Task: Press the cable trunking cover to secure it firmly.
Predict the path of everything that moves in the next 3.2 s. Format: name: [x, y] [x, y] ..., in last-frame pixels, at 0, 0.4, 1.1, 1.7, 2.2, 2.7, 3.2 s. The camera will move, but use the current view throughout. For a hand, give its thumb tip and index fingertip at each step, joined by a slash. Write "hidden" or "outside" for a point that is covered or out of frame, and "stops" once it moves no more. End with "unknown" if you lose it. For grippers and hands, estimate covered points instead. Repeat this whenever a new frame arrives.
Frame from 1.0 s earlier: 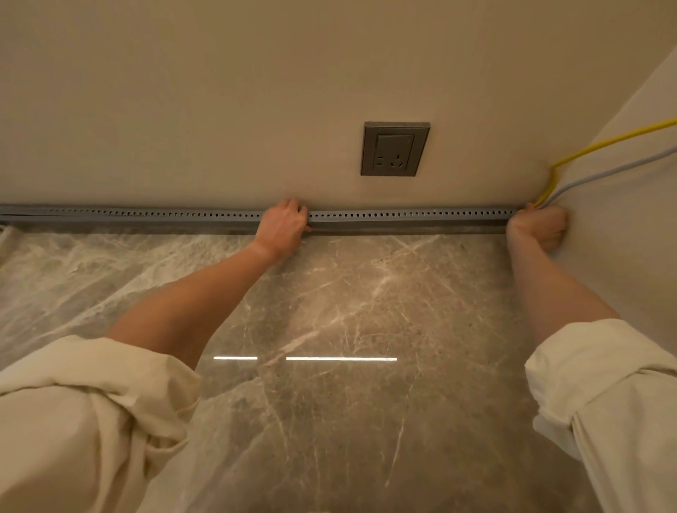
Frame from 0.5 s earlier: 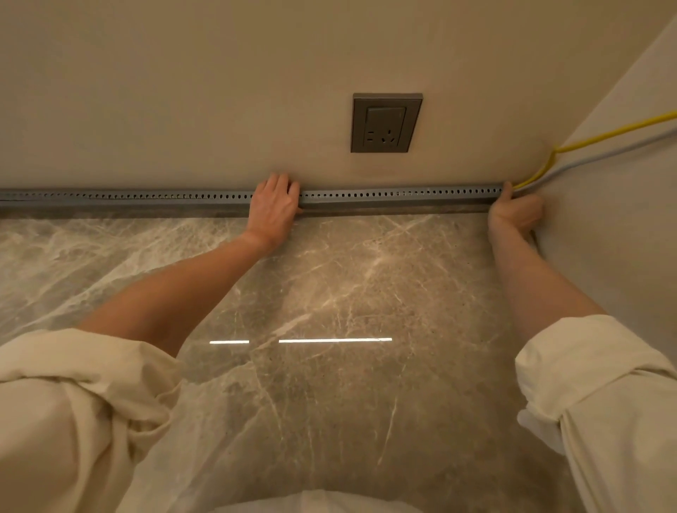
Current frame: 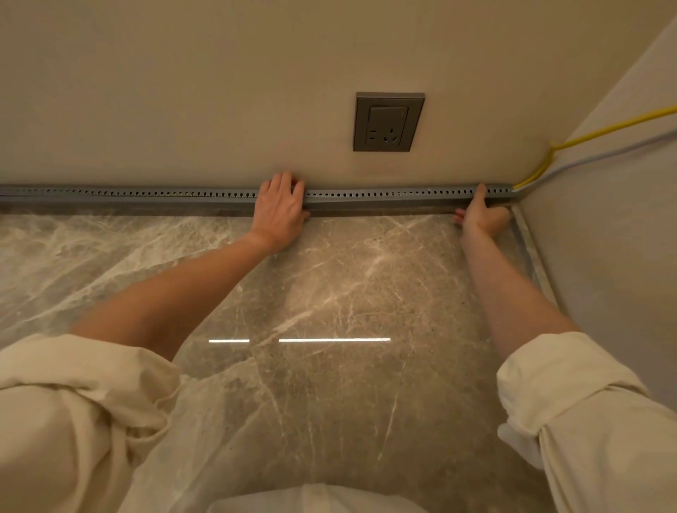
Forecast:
gray slotted cable trunking: [245, 198] [245, 206] [254, 217] [258, 221] [266, 206] [269, 210] [247, 209]
left hand: [307, 214]/[296, 192] [311, 219]/[296, 201] [331, 229]/[319, 213] [339, 233]/[329, 210] [337, 215]/[327, 202] [350, 220]/[340, 202] [325, 197]/[312, 190]
right hand: [478, 186]/[478, 205] [473, 196]/[469, 213] [493, 206]/[487, 219] [490, 209]/[489, 224] [491, 188]/[491, 201] [489, 186]/[487, 211] [492, 198]/[484, 213]

